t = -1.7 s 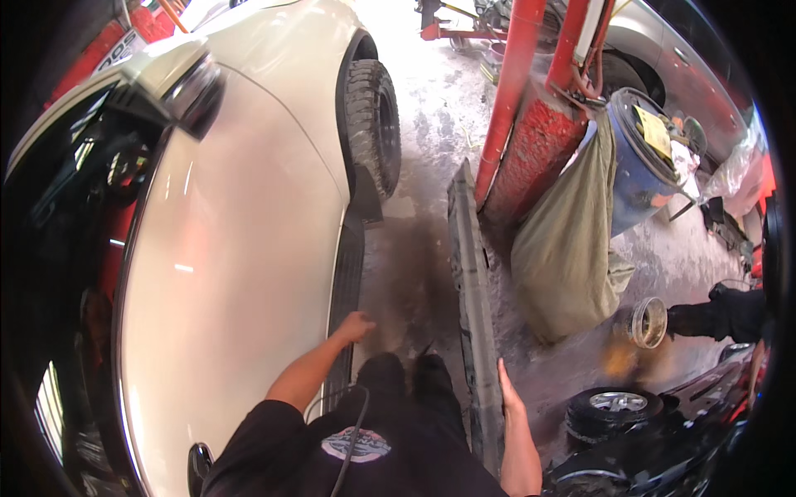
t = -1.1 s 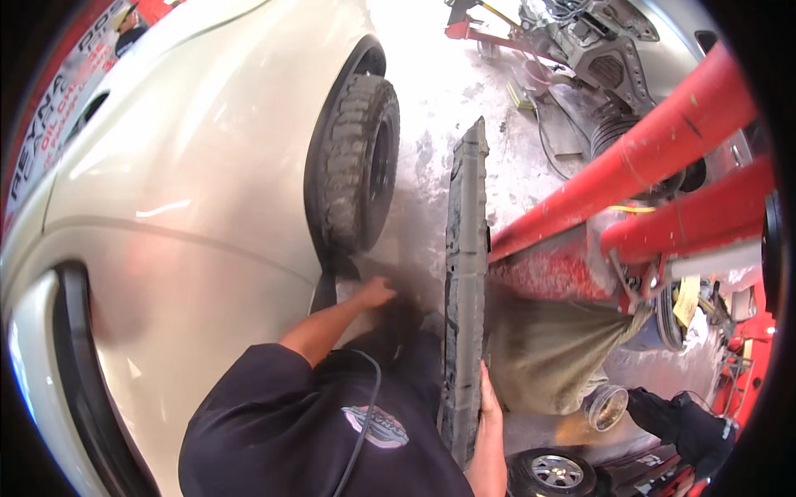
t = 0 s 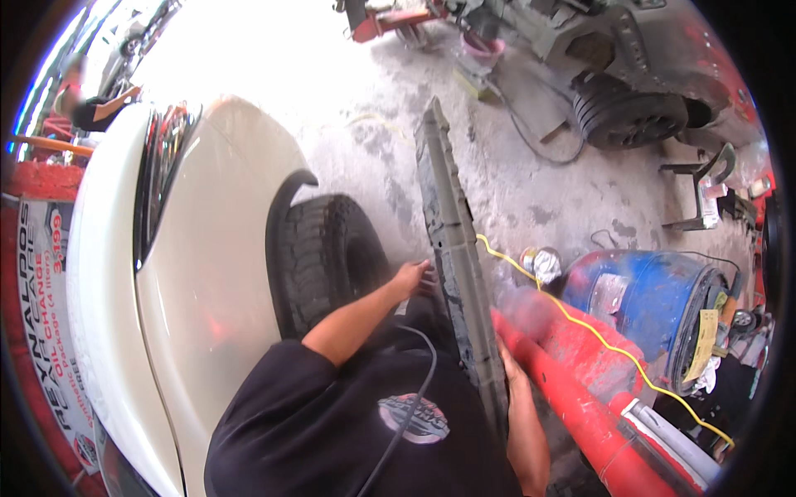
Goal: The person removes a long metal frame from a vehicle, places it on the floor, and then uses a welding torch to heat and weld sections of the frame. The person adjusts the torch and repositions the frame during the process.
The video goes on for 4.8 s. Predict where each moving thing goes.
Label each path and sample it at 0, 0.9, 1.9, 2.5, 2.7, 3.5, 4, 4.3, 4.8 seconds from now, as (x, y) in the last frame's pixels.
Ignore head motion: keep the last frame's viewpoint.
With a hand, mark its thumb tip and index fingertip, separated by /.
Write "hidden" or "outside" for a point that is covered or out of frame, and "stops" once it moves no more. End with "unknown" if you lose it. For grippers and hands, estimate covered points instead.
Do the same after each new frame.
long grey metal bumper frame: (458, 267) (434, 136) (366, 38) (332, 13) (315, 8) (241, 4) (198, 26) (184, 39) (177, 49)
left hand: (429, 263)/(432, 271) (406, 115)/(430, 125) (345, 19)/(360, 17) (310, 13)/(323, 6) (295, 12)/(310, 6) (219, 4)/(232, 1) (183, 18)/(191, 27) (173, 29)/(176, 38) (167, 45)/(168, 50)
right hand: (493, 336)/(484, 336) (473, 179)/(448, 193) (392, 41)/(379, 59) outside/(338, 18) outside/(316, 7) outside/(243, 4) (198, 13)/(199, 21) (185, 24)/(189, 31) (174, 38)/(181, 41)

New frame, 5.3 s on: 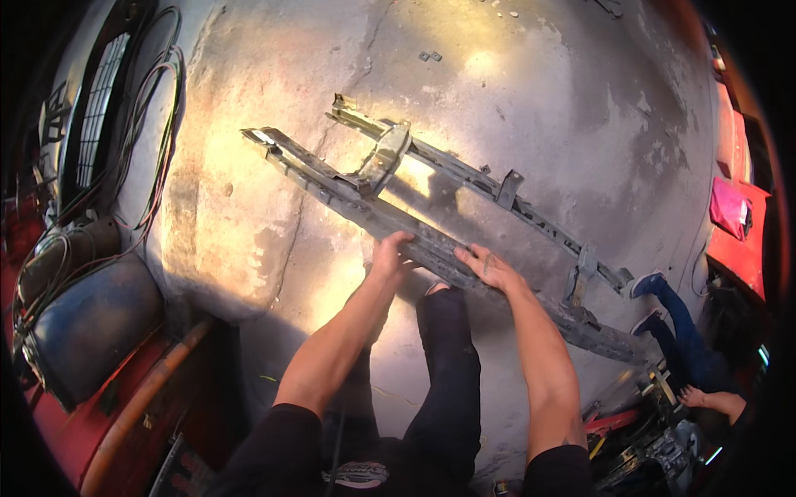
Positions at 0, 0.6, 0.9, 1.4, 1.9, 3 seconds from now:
long grey metal bumper frame: (442, 236) (439, 204) (467, 209) stops
left hand: (409, 234)/(409, 229) (420, 211)/(419, 210) (406, 227)/(397, 221) (325, 268)/(322, 251) (386, 291)/(388, 287) (486, 360)/(491, 337)
right hand: (459, 255)/(472, 250) (457, 207)/(467, 202) (465, 246)/(475, 230) (487, 409)/(485, 403) (361, 460)/(365, 451) (429, 494)/(430, 484)

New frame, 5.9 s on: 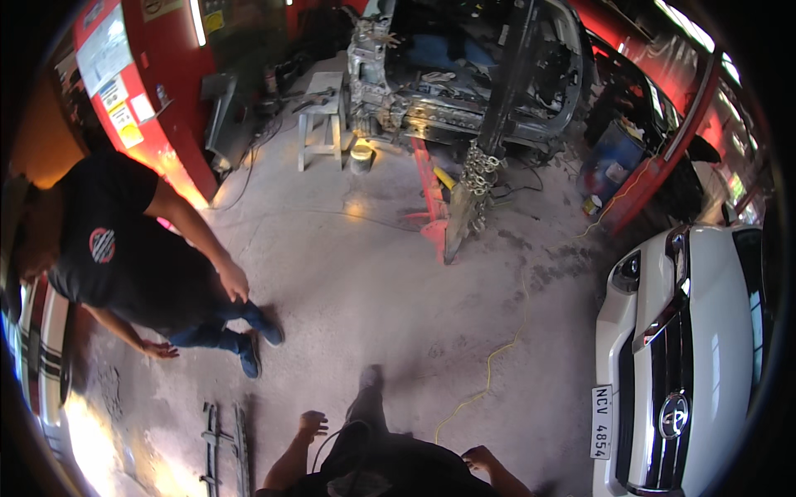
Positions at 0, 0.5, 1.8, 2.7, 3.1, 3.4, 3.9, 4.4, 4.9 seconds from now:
short-handled sledgehammer: (311, 102) (311, 102) (311, 102) (311, 114) (319, 115) (317, 112) (290, 178) (239, 250) (221, 241)
left hand: (322, 420)/(324, 418) (336, 323)/(338, 323) (280, 205)/(281, 207) (291, 132)/(291, 133) (306, 117)/(308, 125) (276, 131)/(276, 133) (304, 128)/(303, 130) (321, 162)/(322, 164) (379, 247)/(380, 248)
right hand: (465, 458)/(460, 457) (467, 411)/(464, 417) (400, 209)/(403, 215) (326, 120)/(326, 126) (313, 117)/(315, 124) (312, 114)/(315, 118) (273, 163)/(273, 167) (228, 226)/(229, 225) (222, 228)/(219, 224)

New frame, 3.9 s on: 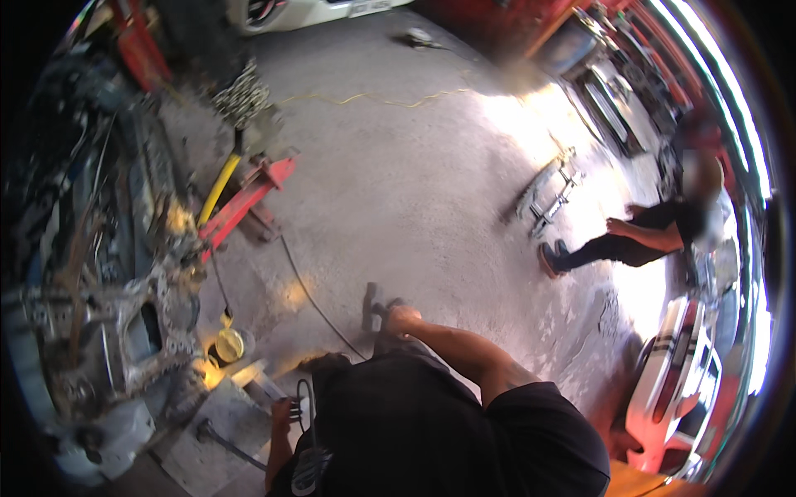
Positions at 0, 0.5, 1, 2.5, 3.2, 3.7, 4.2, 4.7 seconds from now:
short-handled sledgehammer: (374, 308) (467, 299) (480, 323) (497, 181) stops
left hand: (289, 398)/(291, 399) (322, 297)/(319, 298) (363, 153)/(360, 157) (451, 77)/(445, 80) (501, 94)/(496, 97) (518, 114)/(511, 116) stops
right hand: (394, 327)/(394, 327) (476, 309)/(474, 313) (483, 312)/(487, 315) (516, 171)/(512, 173) (523, 199)/(519, 200) (555, 216)/(550, 214) (546, 214)/(542, 214) (554, 215)/(550, 214)

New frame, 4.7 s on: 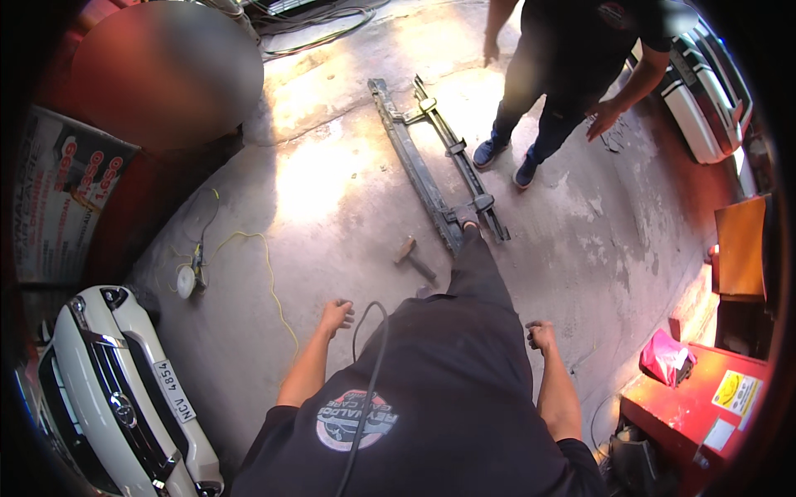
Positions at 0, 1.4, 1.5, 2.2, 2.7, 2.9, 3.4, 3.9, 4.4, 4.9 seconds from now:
left hand: (349, 304)/(351, 304) (365, 334)/(367, 334) (370, 342)/(370, 342) (399, 377)/(399, 378) (324, 360)/(327, 359) (308, 354)/(312, 353) (283, 316)/(288, 317) (300, 346)/(307, 345) (348, 399)/(351, 395) (309, 448)/(310, 445)
right hand: (532, 329)/(526, 326) (541, 279)/(536, 275) (541, 272)/(536, 268) (535, 285)/(530, 283) (465, 271)/(464, 271) (439, 250)/(440, 251) (383, 199)/(383, 199) (297, 169)/(298, 170) (273, 274)/(273, 271) (248, 338)/(250, 336)

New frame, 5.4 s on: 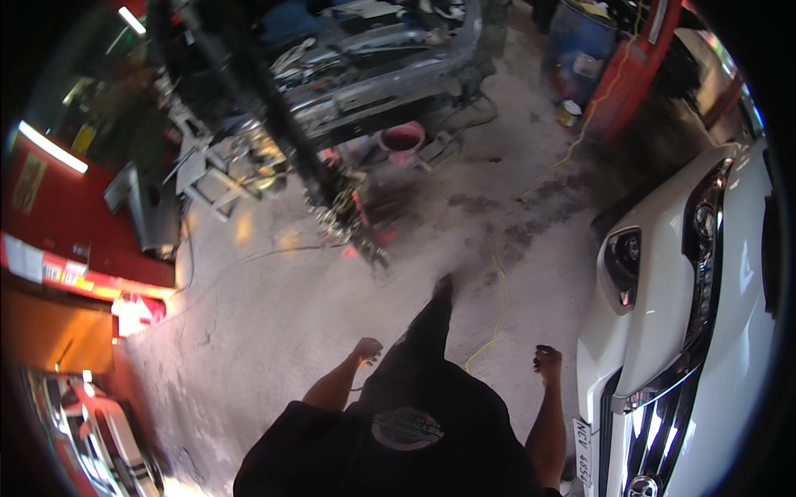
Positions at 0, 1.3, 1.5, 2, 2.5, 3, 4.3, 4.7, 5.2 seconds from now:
left hand: (382, 344)/(382, 347) (553, 121)/(550, 125) (589, 116)/(585, 120) (667, 117)/(665, 120) (647, 101)/(646, 103) (661, 93)/(659, 94) (684, 103)/(682, 104) (675, 117)/(672, 117) (664, 121)/(663, 121)
right hand: (536, 355)/(535, 350) (623, 156)/(620, 157) (646, 152)/(644, 153) (673, 146)/(671, 147) (686, 138)/(684, 140) (695, 150)/(693, 151) (693, 110)/(691, 111) (682, 116)/(680, 116) (680, 113)/(678, 113)

